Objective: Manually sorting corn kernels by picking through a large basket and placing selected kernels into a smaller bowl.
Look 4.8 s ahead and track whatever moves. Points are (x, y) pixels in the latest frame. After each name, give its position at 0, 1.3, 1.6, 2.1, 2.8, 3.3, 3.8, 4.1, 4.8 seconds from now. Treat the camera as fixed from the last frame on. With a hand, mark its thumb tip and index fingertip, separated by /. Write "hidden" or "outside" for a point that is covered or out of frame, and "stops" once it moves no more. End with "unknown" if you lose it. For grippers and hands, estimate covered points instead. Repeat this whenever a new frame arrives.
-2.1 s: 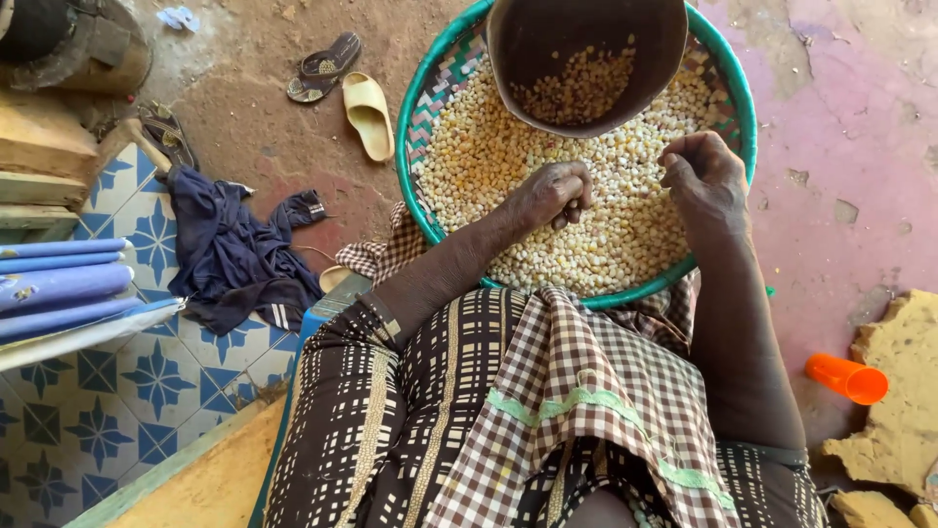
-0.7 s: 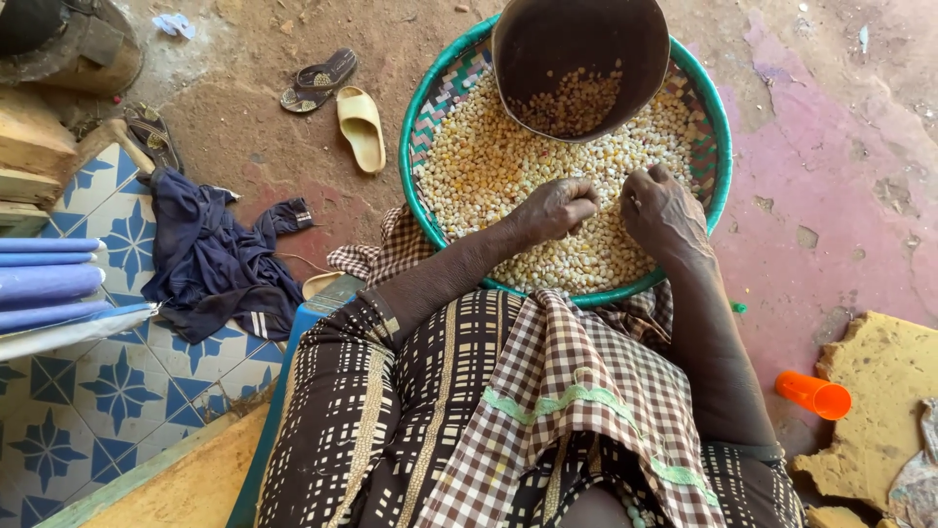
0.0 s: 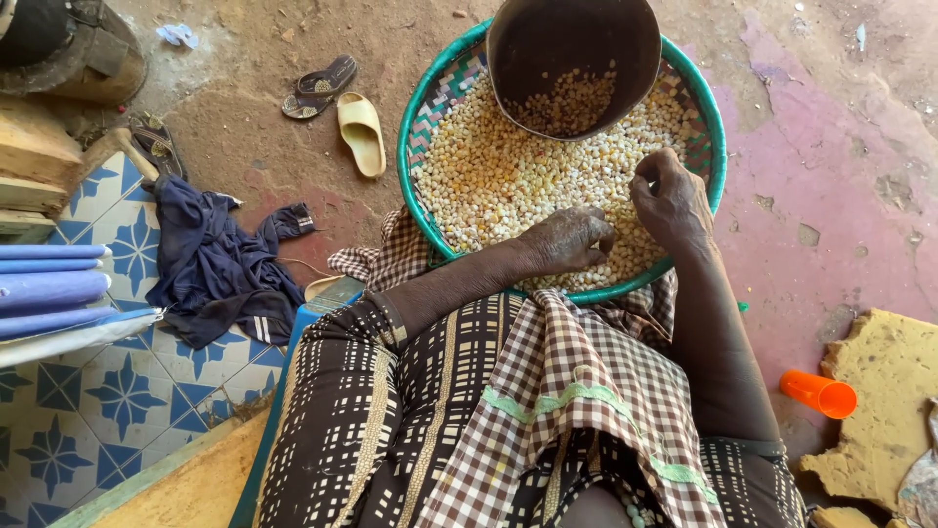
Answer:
left hand: (603, 263)/(603, 255) (580, 177)/(584, 198) (566, 170)/(575, 193) (556, 159)/(567, 181) stops
right hand: (639, 184)/(645, 176) (648, 169)/(642, 156) (626, 198)/(626, 189) (631, 204)/(634, 204) (611, 163)/(618, 159) (615, 173)/(613, 163) (630, 151)/(640, 147) (621, 139)/(631, 145) (608, 171)/(601, 164)

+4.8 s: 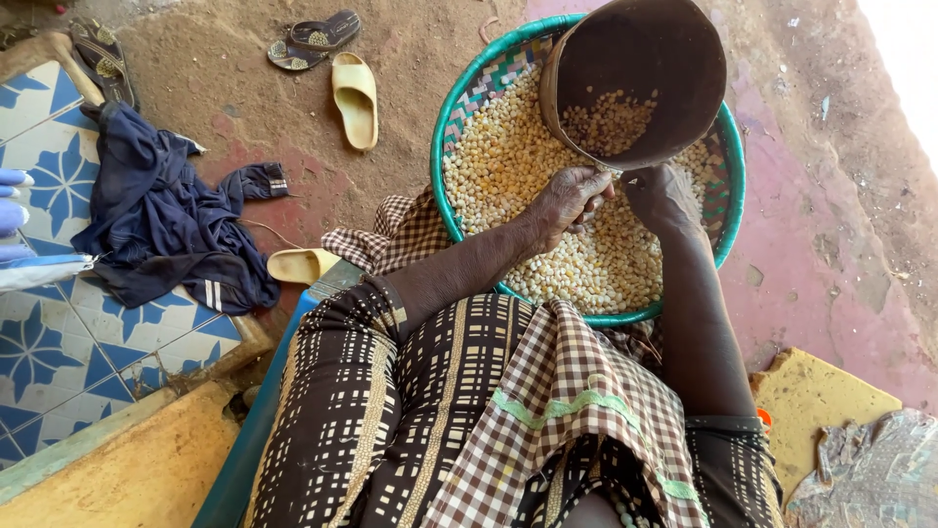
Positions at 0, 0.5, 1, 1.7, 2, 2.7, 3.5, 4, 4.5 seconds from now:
right hand: (632, 189)/(624, 180) (621, 190)/(620, 181) (622, 197)/(625, 192) (592, 211)/(601, 202) (621, 216)/(624, 209) (608, 229)/(614, 225) (591, 263)/(588, 252) (588, 269)/(586, 262) (612, 233)/(605, 234)

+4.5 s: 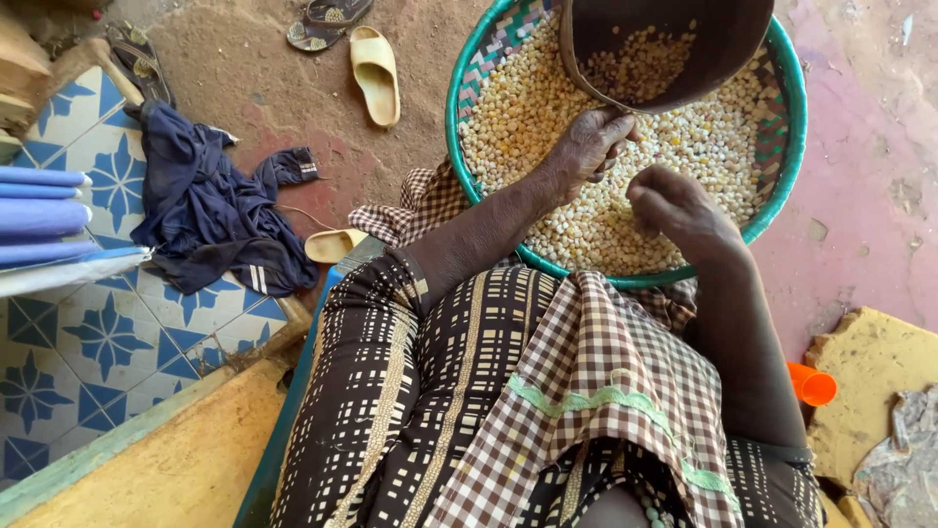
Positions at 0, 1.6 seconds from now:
left hand: (628, 116)/(634, 138) (439, 122)/(430, 141)
right hand: (635, 195)/(629, 196) (780, 167)/(788, 139)

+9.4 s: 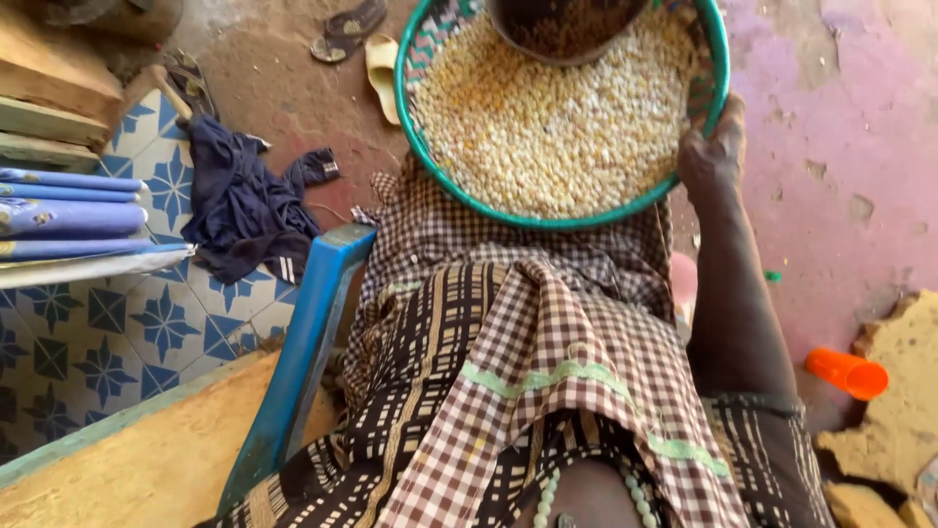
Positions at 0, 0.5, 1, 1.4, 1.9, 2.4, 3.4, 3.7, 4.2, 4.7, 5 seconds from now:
green woven basket of corn kernels: (563, 82) (557, 93) (608, 82) (622, 70) (617, 79) (582, 87) (561, 100) stops
right hand: (701, 131)/(704, 102) (705, 156)/(706, 101) (716, 197)/(738, 130) (731, 165)/(741, 127) (722, 168)/(732, 129) (710, 159)/(726, 126) (566, 140)/(567, 129) (624, 112)/(627, 92) (639, 123)/(636, 111) (621, 150)/(615, 145) (629, 144)/(624, 141)

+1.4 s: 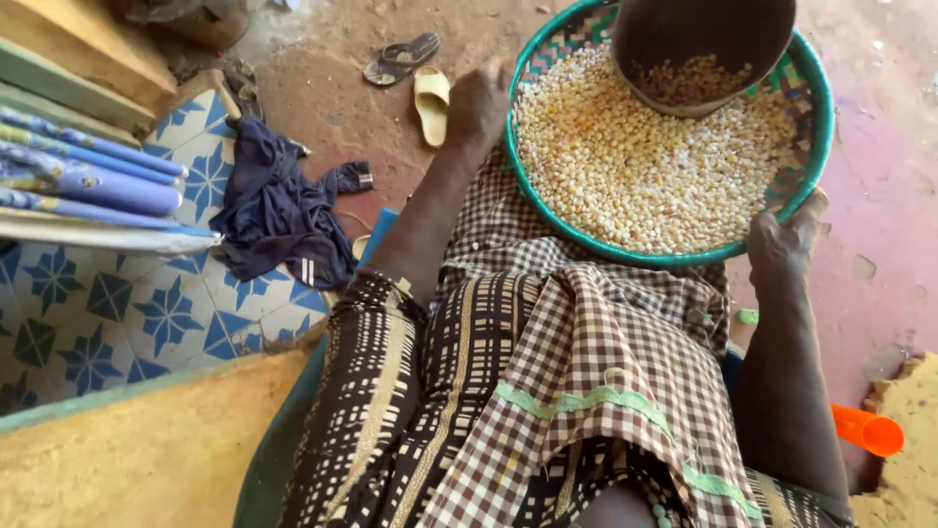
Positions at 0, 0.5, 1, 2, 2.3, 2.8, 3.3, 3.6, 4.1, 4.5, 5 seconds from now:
green woven basket of corn kernels: (670, 125) (661, 133) (629, 136) (607, 145) stops
left hand: (508, 79)/(503, 86) (515, 114)/(500, 133) (493, 158)/(465, 162) (573, 180)/(565, 193) (629, 253)/(623, 249) (627, 223)/(627, 222) (616, 174)/(620, 193) (627, 190)/(627, 202) (653, 225)/(652, 223) (647, 228)/(644, 227) (634, 171)/(635, 177)
right hand: (777, 218)/(788, 185) (767, 220)/(778, 186) (757, 210)/(772, 182) (617, 178)/(619, 168) (678, 159)/(682, 141) (690, 171)/(689, 160) (670, 194)/(664, 189) (677, 189)/(671, 187) (684, 170)/(684, 163) (680, 173)/(684, 169) (696, 155)/(686, 147)

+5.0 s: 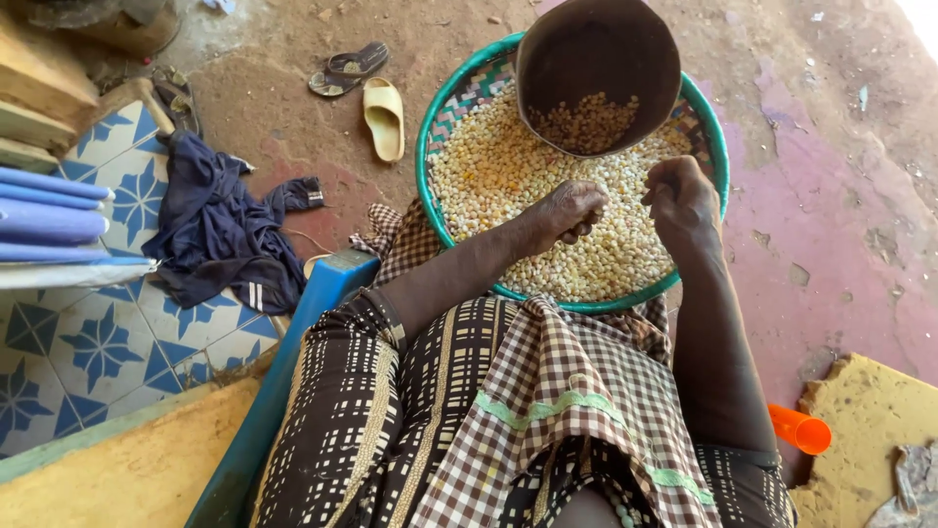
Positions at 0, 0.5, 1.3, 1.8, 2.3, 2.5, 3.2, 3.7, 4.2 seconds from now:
left hand: (602, 199)/(603, 206) (594, 190)/(601, 200) (571, 171)/(579, 180) stops
right hand: (660, 187)/(651, 180) (588, 195)/(585, 183) (596, 210)/(596, 201) (599, 209)/(594, 204) (597, 218)/(599, 210) (596, 219)/(596, 209) (607, 206)/(606, 200) stops

